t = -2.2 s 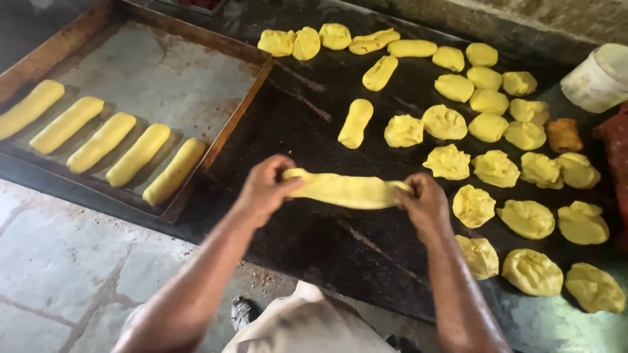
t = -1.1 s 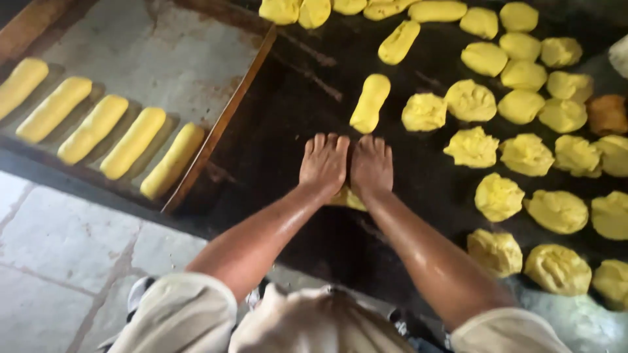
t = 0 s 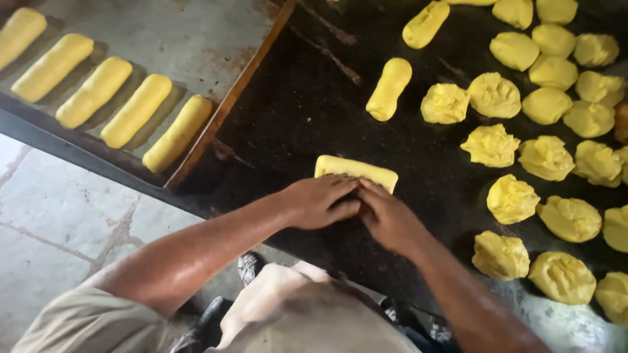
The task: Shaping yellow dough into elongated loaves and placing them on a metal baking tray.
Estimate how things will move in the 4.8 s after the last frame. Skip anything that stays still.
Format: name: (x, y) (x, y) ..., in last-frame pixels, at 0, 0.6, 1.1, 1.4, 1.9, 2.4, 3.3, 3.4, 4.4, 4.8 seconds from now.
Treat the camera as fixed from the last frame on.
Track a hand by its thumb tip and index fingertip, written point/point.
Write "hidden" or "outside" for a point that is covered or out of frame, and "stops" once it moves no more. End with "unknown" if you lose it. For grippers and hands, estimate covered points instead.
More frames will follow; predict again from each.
yellow dough piece: (356, 174) (354, 183) (353, 201) (354, 199) (355, 195) (360, 163) (339, 141) (296, 97) (249, 34) (235, 40)
left hand: (355, 214)/(357, 179) (369, 139)/(353, 134) (342, 261)/(337, 215) (371, 159)/(360, 136) (363, 209)/(352, 171) (366, 169)/(358, 142) (302, 168)/(309, 151) (258, 127)/(259, 106) (227, 68)/(231, 65) (279, 141)/(274, 126)
right hand: (361, 210)/(360, 183) (358, 145)/(361, 141) (350, 251)/(361, 213) (362, 159)/(368, 129) (366, 209)/(362, 176) (373, 183)/(367, 141) (361, 120)/(364, 103) (316, 74)/(316, 54) (298, 19)/(293, 10) outside

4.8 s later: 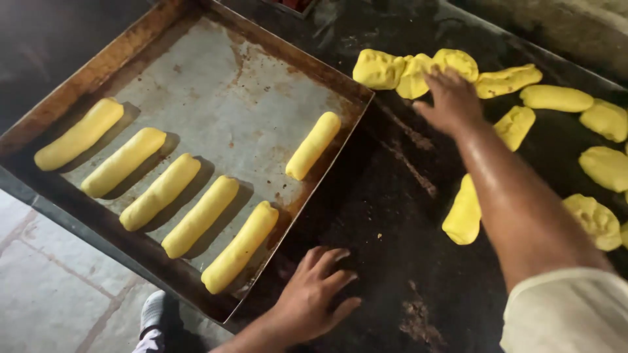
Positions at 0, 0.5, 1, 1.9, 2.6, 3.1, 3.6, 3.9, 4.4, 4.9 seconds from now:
yellow dough piece: (414, 76) (411, 86) outside outside outside outside outside outside outside outside
left hand: (355, 302)/(350, 280) (343, 288)/(336, 275) (352, 306)/(343, 287) outside/(562, 332) outside (441, 308)/(447, 270) (440, 351)/(454, 326) outside/(423, 347) (468, 298)/(450, 252) (451, 292)/(442, 259)
right hand: (414, 105)/(424, 73) (426, 89)/(425, 77) outside (404, 289)/(411, 254) outside (451, 309)/(462, 276) outside/(479, 320) outside (470, 294)/(492, 257) (450, 299)/(462, 265)

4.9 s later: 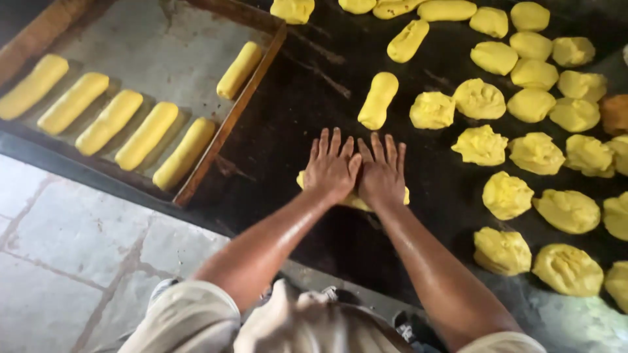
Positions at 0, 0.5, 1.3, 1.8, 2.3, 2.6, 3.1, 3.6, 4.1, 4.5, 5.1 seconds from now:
yellow dough piece: (353, 197) (356, 201) (355, 195) (346, 208) (347, 217) (350, 168) (352, 179) (344, 198) (347, 206) (350, 204) (355, 200)
left hand: (355, 156)/(349, 139) (325, 195)/(319, 190) (338, 194)/(342, 192) (340, 168)/(343, 145) (346, 277)/(345, 227) (356, 205)/(350, 169) (349, 231)/(349, 189) (365, 160)/(351, 149) (337, 254)/(328, 205) (362, 200)/(352, 175) (362, 222)/(349, 186)
right hand: (360, 167)/(364, 141) (392, 203)/(403, 203) (363, 182)/(358, 178) (354, 171)/(354, 152) (346, 277)/(345, 247) (353, 209)/(354, 176) (354, 233)/(353, 197) (350, 157)/(355, 161) (341, 251)/(352, 214) (358, 203)/(360, 170) (364, 218)/(360, 185)

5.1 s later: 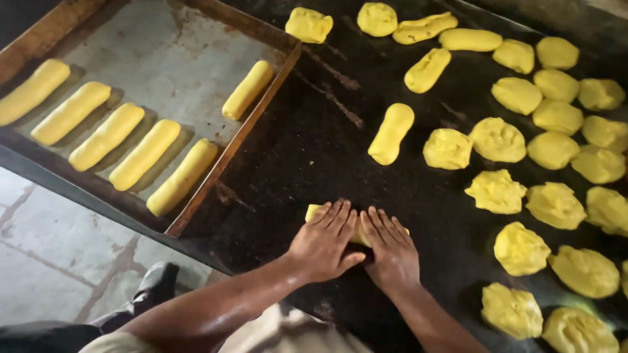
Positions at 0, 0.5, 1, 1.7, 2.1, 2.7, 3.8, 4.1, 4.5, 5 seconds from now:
yellow dough piece: (358, 226) (354, 204) (350, 211) (342, 190) (200, 47) (198, 45) (208, 52) stops
yellow dough piece: (309, 24) (309, 24) (309, 24) (309, 24) (309, 24) (309, 24) (309, 24) (301, 23) (341, 12) (368, 221)
left hand: (365, 249)/(352, 207) (367, 209)/(353, 180) (301, 152)/(335, 132) (321, 192)/(313, 179) (195, 80)/(189, 78) (192, 82)/(185, 66) (222, 101)/(227, 88) (199, 114)/(197, 98) (190, 151)/(189, 138) (255, 177)/(257, 164)
right hand: (366, 243)/(364, 207) (363, 218)/(362, 182) (477, 165)/(430, 145) (375, 179)/(381, 167) (237, 26)/(234, 11) (243, 27)/(241, 22) (267, 38)/(260, 20) (284, 4)/outside outside (329, 239)/(347, 200)

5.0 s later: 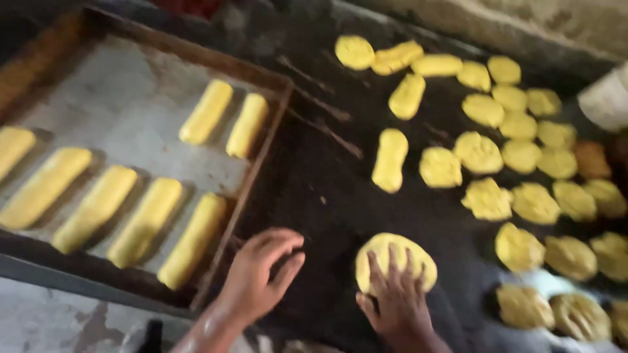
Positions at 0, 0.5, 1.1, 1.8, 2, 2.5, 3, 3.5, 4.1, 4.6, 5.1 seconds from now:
yellow dough piece: (395, 265) (393, 284) (393, 290) (399, 242) (401, 229) (415, 245) (416, 267) (387, 244) (404, 256) (403, 257) (399, 257)
left hand: (300, 256)/(297, 240) (412, 268)/(405, 244) (411, 239)/(397, 208) (401, 243)/(394, 208) (396, 218)/(390, 186) (393, 257)/(398, 236) (441, 220)/(412, 226) (393, 204)/(377, 180) (374, 241)/(362, 229) (396, 240)/(385, 235) (396, 217)/(396, 200)
right hand: (362, 291)/(374, 248) (397, 253)/(382, 255) (391, 258)/(409, 216) (407, 242)/(408, 214) (411, 212)/(409, 201) (425, 249)/(422, 234) (433, 222)/(421, 207) (391, 212)/(397, 180) (437, 250)/(446, 243) (410, 239)/(413, 228) (405, 218)/(406, 199)

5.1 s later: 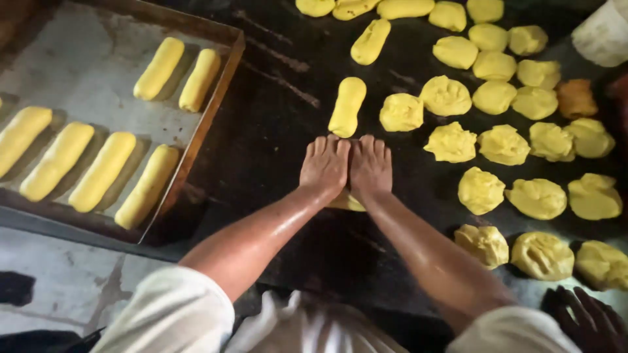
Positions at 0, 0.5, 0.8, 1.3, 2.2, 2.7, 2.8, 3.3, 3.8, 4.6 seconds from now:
yellow dough piece: (346, 200) (341, 201) (338, 202) (342, 202) (345, 200) (338, 209) (340, 200) (336, 214) (340, 184) (341, 188)
left hand: (342, 163)/(341, 148) (347, 206)/(341, 193) (327, 257)/(334, 215) (340, 227)/(341, 211) (340, 112)/(344, 95) (356, 171)/(339, 167) (351, 165)/(336, 170) (336, 257)/(327, 224) (354, 161)/(337, 131) (344, 199)/(335, 168)
right hand: (351, 164)/(353, 148) (349, 199)/(348, 197) (340, 250)/(343, 218) (347, 235)/(346, 218) (321, 168)/(322, 159) (347, 172)/(350, 174) (345, 176)/(348, 173) (340, 254)/(346, 218) (350, 167)/(349, 141) (353, 209)/(351, 174)

